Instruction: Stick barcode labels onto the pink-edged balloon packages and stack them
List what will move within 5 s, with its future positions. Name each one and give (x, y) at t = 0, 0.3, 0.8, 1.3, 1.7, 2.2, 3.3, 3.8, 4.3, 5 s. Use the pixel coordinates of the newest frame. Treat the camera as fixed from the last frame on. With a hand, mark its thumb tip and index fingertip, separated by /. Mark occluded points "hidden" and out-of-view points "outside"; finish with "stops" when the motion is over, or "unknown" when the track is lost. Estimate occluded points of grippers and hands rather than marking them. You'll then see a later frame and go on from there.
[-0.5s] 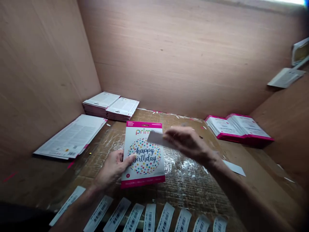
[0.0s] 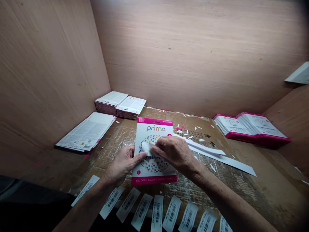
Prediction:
pink-edged balloon package bundle: (154, 151) (153, 152) (161, 151) (169, 148) (180, 154) (181, 159) (193, 155) (191, 160) (186, 164) (143, 154)
white paper strip: (159, 150) (158, 148) (159, 150) (165, 152) (174, 157) (175, 158) (180, 154) (179, 161) (178, 163) (144, 155)
left hand: (152, 154)/(150, 154) (150, 153)/(149, 154) (150, 153)/(150, 151) (155, 154)/(154, 146) (169, 161)/(167, 153) (160, 149)/(160, 149) (163, 139)/(170, 143) (172, 153)/(174, 157) (171, 159)/(175, 166) (134, 153)/(133, 158)
right hand: (153, 146)/(160, 152) (153, 147)/(161, 151) (172, 150)/(175, 142) (182, 148)/(180, 149) (181, 159)/(178, 152) (185, 160)/(179, 154) (189, 157)/(186, 153) (189, 163)/(185, 157) (188, 166)/(180, 157) (157, 152)/(150, 152)

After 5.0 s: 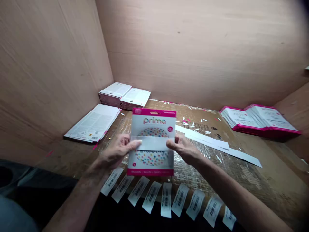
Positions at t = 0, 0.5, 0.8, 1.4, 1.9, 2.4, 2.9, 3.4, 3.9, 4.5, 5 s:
pink-edged balloon package bundle: (153, 142) (144, 136) (175, 147) (179, 147) (175, 144) (176, 143) (190, 136) (237, 114) stops
pink-edged balloon package bundle: (136, 97) (136, 97) (136, 97) (136, 97) (136, 97) (136, 97) (136, 97) (136, 97) (136, 97) (131, 95) (146, 116)
white paper strip: (153, 144) (154, 142) (196, 157) (198, 154) (190, 148) (193, 146) (211, 135) (244, 112) hidden hidden hidden
white barcode label: (229, 218) (231, 208) (243, 195) (201, 155) (193, 149) (196, 146) (214, 136) (247, 112) hidden hidden hidden
left hand: (143, 142)/(142, 146) (151, 143)/(149, 142) (190, 158)/(183, 161) (196, 154)/(191, 155) (190, 150)/(185, 152) (197, 147)/(189, 145) (211, 133)/(203, 132) unknown
right hand: (166, 140)/(158, 141) (234, 198)/(233, 195) (255, 198)/(253, 198) (210, 157)/(211, 161) (197, 146)/(202, 149) (204, 145)/(203, 140) (231, 151)/(219, 149) (248, 113)/(255, 116) (198, 103)/(198, 104) (135, 102)/(137, 102) (163, 114)/(161, 117)

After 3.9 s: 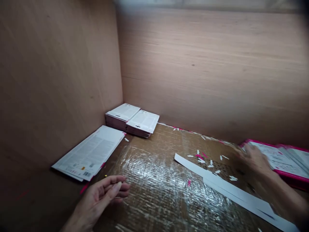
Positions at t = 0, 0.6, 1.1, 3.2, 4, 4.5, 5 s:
pink-edged balloon package bundle: (143, 121) (141, 121) (158, 159) (225, 228) (155, 191) (164, 193) (180, 197)
white paper strip: (217, 180) (217, 180) (217, 180) (217, 180) (220, 179) (232, 192) (246, 191)
left hand: (126, 179)/(127, 179) (88, 192)/(98, 193) (133, 173)/(127, 148) unknown
right hand: (221, 139)/(220, 138) (145, 128)/(146, 128) (184, 161)/(181, 164) outside/(218, 214) (188, 161)/(190, 159) (189, 160)/(190, 158) (218, 151)/(213, 152)

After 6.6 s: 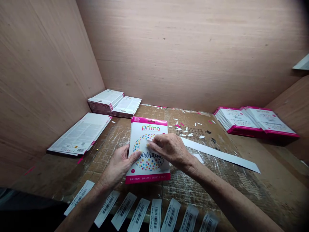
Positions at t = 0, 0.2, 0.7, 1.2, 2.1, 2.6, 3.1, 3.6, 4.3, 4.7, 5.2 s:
pink-edged balloon package bundle: (149, 150) (149, 150) (149, 148) (155, 146) (172, 154) (175, 150) (177, 154) (177, 153) (181, 158) (184, 157) (188, 157)
white paper strip: (162, 144) (160, 146) (151, 147) (160, 147) (173, 156) (180, 151) (177, 156) (179, 157) (184, 164) (186, 164) (188, 165)
left hand: (145, 151)/(144, 149) (145, 152)/(143, 148) (143, 150)/(141, 145) (146, 152)/(144, 144) (154, 147)/(154, 151) (143, 147)/(155, 153) (164, 146)/(168, 150) (168, 150)/(169, 157) (175, 158)/(176, 163) (178, 163)/(180, 161) (178, 153)/(184, 160)
right hand: (149, 144)/(158, 151) (148, 144)/(157, 150) (158, 145)/(161, 135) (175, 148)/(172, 149) (182, 156)/(175, 152) (185, 151)/(178, 148) (183, 156)/(178, 152) (183, 157)/(178, 150) (187, 162)/(181, 153) (189, 163)/(183, 154) (191, 161)/(187, 153)

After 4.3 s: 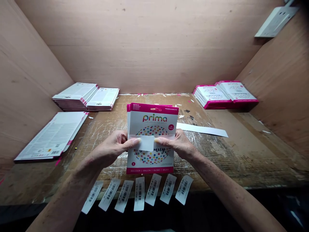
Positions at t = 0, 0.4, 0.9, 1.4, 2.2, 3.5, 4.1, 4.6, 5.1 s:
pink-edged balloon package bundle: (152, 139) (153, 137) (155, 136) (154, 138) (152, 137) (153, 134) (153, 131) (207, 92) (212, 94)
white paper strip: (149, 142) (151, 142) (151, 143) (155, 142) (155, 142) (155, 139) (159, 128) (210, 90) hidden
white barcode label: (183, 189) (183, 189) (183, 189) (183, 189) (184, 192) (156, 138) (160, 128) (210, 90) hidden
left hand: (143, 139)/(147, 144) (147, 143)/(151, 141) (143, 134)/(154, 139) (150, 141)/(156, 144) (150, 142)/(149, 146) (157, 141)/(150, 149) (163, 128)/(158, 127) unknown
right hand: (157, 141)/(154, 134) (158, 141)/(155, 134) (161, 139)/(159, 133) (163, 141)/(160, 133) (191, 186)/(191, 183) (159, 135)/(177, 118) (172, 146)/(170, 138) (216, 91)/(219, 94) (185, 95)/(189, 94)

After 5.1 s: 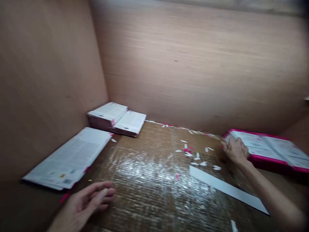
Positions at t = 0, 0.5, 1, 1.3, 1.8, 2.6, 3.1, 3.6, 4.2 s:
pink-edged balloon package bundle: (130, 121) (124, 122) (122, 121) (140, 128) (187, 211) (186, 200) (187, 206) (174, 200) (151, 206)
left hand: (103, 193)/(109, 190) (71, 203)/(86, 200) (90, 193)/(100, 191) (103, 179)/(97, 157) (161, 205)/(163, 200) (156, 207)/(163, 198) (156, 209)/(165, 196) (142, 199)/(149, 199) (123, 208)/(132, 208)
right hand: (218, 139)/(221, 138) (122, 135)/(128, 130) (127, 126)/(130, 123) (157, 132)/(154, 133) (189, 231)/(180, 186) (179, 217)/(176, 199) (181, 218)/(175, 195) unknown

